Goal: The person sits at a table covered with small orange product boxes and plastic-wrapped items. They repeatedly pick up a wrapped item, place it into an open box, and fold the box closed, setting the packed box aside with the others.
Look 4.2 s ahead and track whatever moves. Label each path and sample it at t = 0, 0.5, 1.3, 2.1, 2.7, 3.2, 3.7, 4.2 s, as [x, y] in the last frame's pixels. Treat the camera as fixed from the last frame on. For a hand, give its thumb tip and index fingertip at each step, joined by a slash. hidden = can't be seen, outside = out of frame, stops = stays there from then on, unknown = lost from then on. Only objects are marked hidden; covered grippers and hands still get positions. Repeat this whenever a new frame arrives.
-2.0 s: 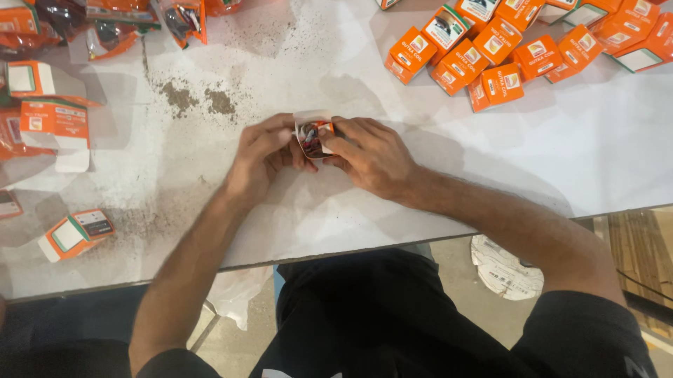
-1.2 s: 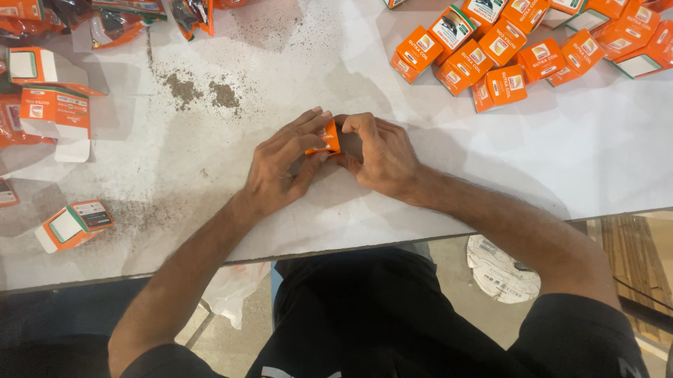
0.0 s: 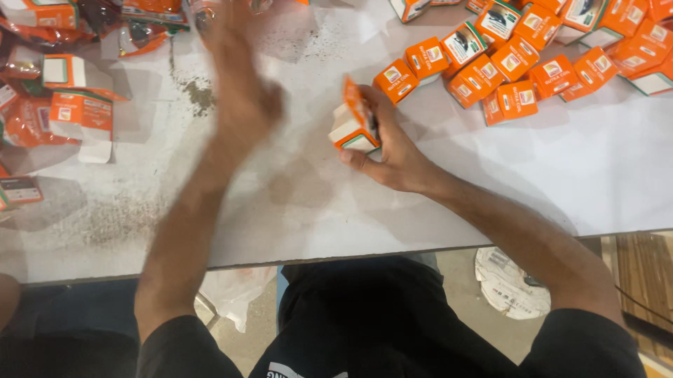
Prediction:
small orange product box: [355, 124] [326, 148] [334, 170] [327, 142] [329, 145] [321, 149] [323, 147] [336, 140]
orange plastic-wrapped item: [229, 79] [253, 111] [321, 169] [320, 141] [326, 147] [320, 151] hidden hidden
left hand: [278, 75]/[246, 9] [270, 124]/[257, 103] [328, 184]/[319, 164] [321, 142]/[313, 133] [322, 141]/[320, 136] [307, 144]/[313, 121] [327, 162]/[321, 153] [333, 169]/[326, 155]
right hand: [343, 158]/[357, 90] [334, 181]/[330, 138] [333, 189]/[327, 150] [329, 170]/[329, 131] [333, 168]/[345, 121] [334, 166]/[321, 138] [336, 164]/[350, 145] [338, 153]/[320, 114]

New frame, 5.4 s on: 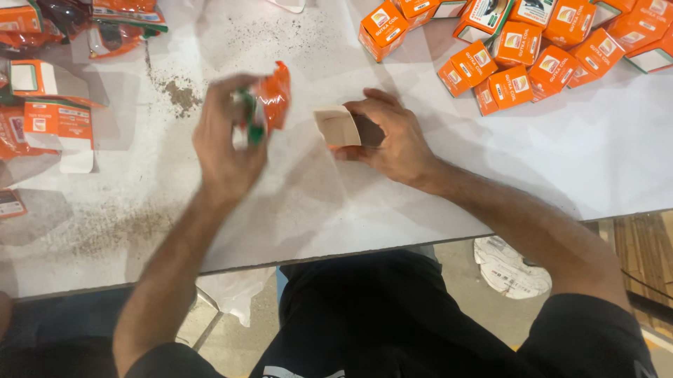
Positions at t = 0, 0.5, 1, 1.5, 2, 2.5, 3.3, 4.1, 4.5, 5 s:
small orange product box: [383, 28] [383, 28] [383, 28] [383, 28] [383, 28] [383, 28] [415, 2] outside stops
small orange product box: [343, 129] [343, 140] [335, 132] [326, 131] [328, 133] [325, 133] [389, 39] [428, 24] stops
small orange product box: [286, 4] [286, 4] [286, 4] [286, 4] [286, 4] [286, 4] [286, 4] [318, 112] [331, 113] [337, 114]
orange plastic-wrapped item: [264, 102] [334, 145] [331, 134] [324, 135] hidden hidden hidden hidden hidden hidden
orange plastic-wrapped item: hidden hidden hidden hidden hidden hidden hidden outside [278, 126] [327, 117]
left hand: [268, 113]/[253, 100] [328, 160]/[331, 137] [332, 136]/[330, 115] [316, 156]/[325, 122] [315, 127]/[322, 107] [322, 152]/[321, 141] [262, 26]/outside outside [297, 137]/[293, 111] [341, 133]/[332, 117]
right hand: [339, 155]/[347, 108] [335, 168]/[340, 116] [337, 159]/[344, 113] [340, 156]/[325, 121] [338, 155]/[340, 139] [334, 152]/[347, 124] [383, 65]/[397, 14] [324, 135]/[329, 79] [333, 149]/[335, 111] [338, 145]/[338, 102]

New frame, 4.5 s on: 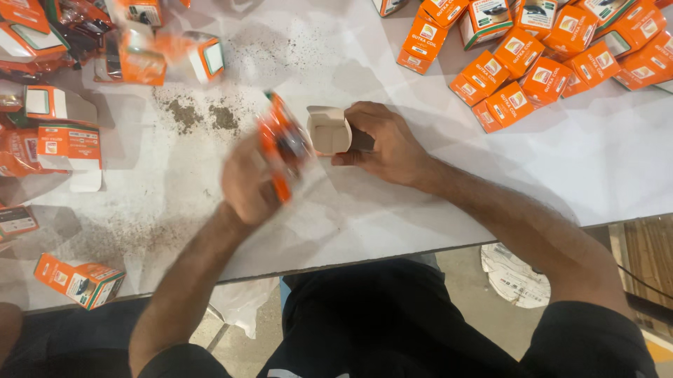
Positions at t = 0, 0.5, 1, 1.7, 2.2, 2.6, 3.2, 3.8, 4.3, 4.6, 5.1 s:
small orange product box: [332, 132] [339, 132] [324, 130] [320, 131] [324, 134] [331, 141] [341, 150] [379, 59] stops
small orange product box: hidden hidden [118, 119] [118, 119] [118, 119] [118, 119] [118, 119] [307, 141] [319, 137] [328, 146] [329, 147]
orange plastic-wrapped item: [282, 145] [329, 135] [327, 130] [318, 130] [326, 135] hidden hidden hidden hidden hidden hidden
orange plastic-wrapped item: [124, 63] [124, 63] [124, 63] [124, 63] [124, 63] [124, 63] [124, 63] [124, 63] [176, 65] [289, 168] [323, 144]
left hand: [300, 155]/[296, 130] [343, 149]/[334, 134] [329, 130]/[314, 118] [322, 132]/[317, 124] [326, 139]/[328, 122] [335, 165]/[332, 137] [341, 161]/[335, 166] [266, 129]/[273, 116] [172, 99]/[167, 73] [296, 167]/[288, 152] [327, 155]/[316, 161]
right hand: [335, 165]/[336, 128] [340, 160]/[339, 119] [337, 158]/[345, 99] [340, 158]/[336, 131] [344, 155]/[341, 143] [347, 156]/[355, 134] [352, 162]/[335, 121] [316, 176]/[309, 109] [323, 165]/[326, 119] [332, 177]/[332, 138] [332, 174]/[326, 130]

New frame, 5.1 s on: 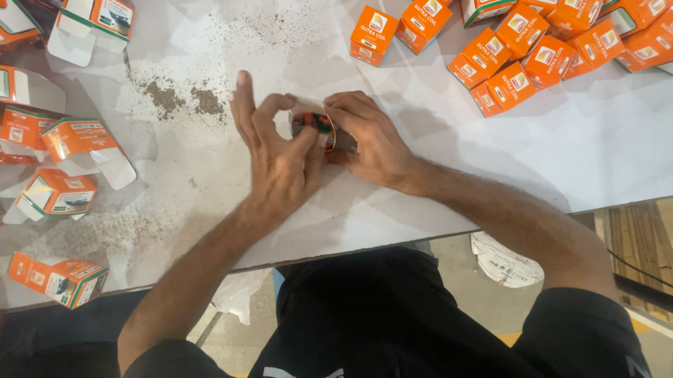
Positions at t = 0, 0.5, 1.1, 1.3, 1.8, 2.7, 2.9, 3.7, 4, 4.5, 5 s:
small orange product box: [320, 130] [305, 123] [312, 129] [313, 137] [311, 133] [413, 13] stops
small orange product box: [96, 23] [96, 23] [96, 23] [96, 23] [96, 23] [326, 82] [320, 89] [316, 131] [314, 134] [304, 132] [304, 133]
orange plastic-wrapped item: hidden hidden hidden hidden hidden hidden hidden [304, 155] [313, 151] [301, 133] [303, 137]
left hand: [318, 139]/[306, 146] [307, 116]/[300, 116] [299, 126]/[302, 108] [312, 151]/[308, 125] [318, 161]/[313, 144] unknown
right hand: [324, 159]/[316, 112] [326, 155]/[319, 114] [322, 152]/[325, 132] [331, 151]/[333, 120] [315, 157]/[315, 108] [323, 112]/[339, 55] [319, 124]/[331, 67] [327, 156]/[318, 113] [324, 157]/[318, 117] [318, 162]/[320, 110] [319, 159]/[311, 133]

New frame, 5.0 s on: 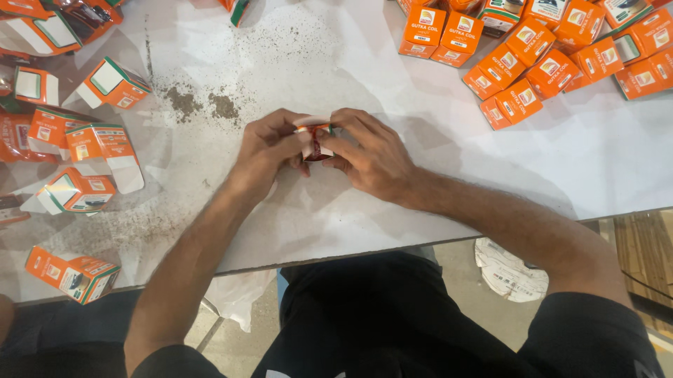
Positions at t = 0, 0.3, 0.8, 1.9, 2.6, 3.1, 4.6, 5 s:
small orange product box: [317, 141] [319, 141] [319, 143] [382, 6] stops
small orange product box: hidden hidden hidden [337, 108] [335, 123] [323, 126] [325, 131] [331, 118]
orange plastic-wrapped item: [234, 9] [234, 9] [234, 9] hidden [332, 133] [326, 127] hidden hidden
left hand: [304, 137]/[312, 127] [312, 144]/[318, 121] [325, 164]/[315, 153] [243, 18]/[259, 2] [333, 148]/[325, 121] [318, 118]/[303, 101] [329, 147]/[325, 136] [300, 161]/[304, 129]
right hand: [329, 166]/[323, 141] [329, 164]/[331, 141] [332, 162]/[342, 125] [337, 134]/[350, 84] [338, 152]/[337, 111] [333, 154]/[341, 104] [336, 153]/[344, 123] [347, 126]/[335, 88]

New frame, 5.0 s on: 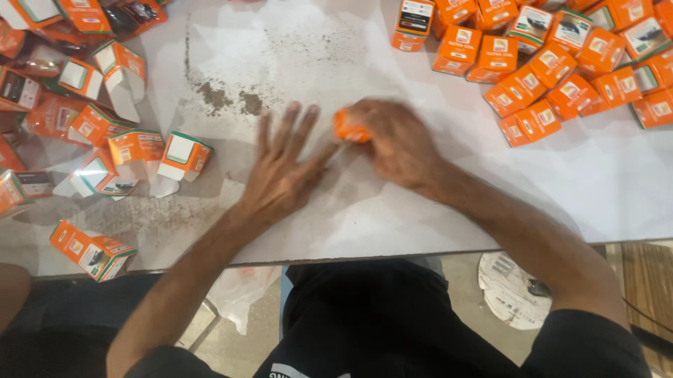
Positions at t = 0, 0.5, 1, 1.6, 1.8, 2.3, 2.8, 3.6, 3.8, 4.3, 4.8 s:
small orange product box: [352, 125] [428, 57] stops
small orange product box: [184, 158] [336, 160] [366, 112] [357, 138] [354, 134] [345, 131] [343, 135] [353, 138] stops
orange plastic-wrapped item: hidden hidden outside [348, 144] [347, 138] [343, 134] [340, 142] hidden hidden hidden hidden
left hand: [318, 163]/[325, 133] [331, 146]/[330, 123] [274, 8]/outside [330, 155]/[347, 145] [338, 144]/[348, 128] [339, 124]/[335, 121] [331, 126]/[336, 127] [342, 150]/[344, 139] [347, 159]/[342, 143] [347, 158]/[343, 147] [330, 166]/[334, 147]
right hand: [366, 134]/[359, 97] [336, 178]/[335, 116] [377, 118]/[373, 92] [350, 164]/[354, 123] [350, 162]/[354, 125] [346, 163]/[363, 110] [348, 160]/[351, 136] [354, 160]/[367, 129] [359, 161]/[364, 128] [351, 161]/[363, 118] [362, 152]/[363, 106]

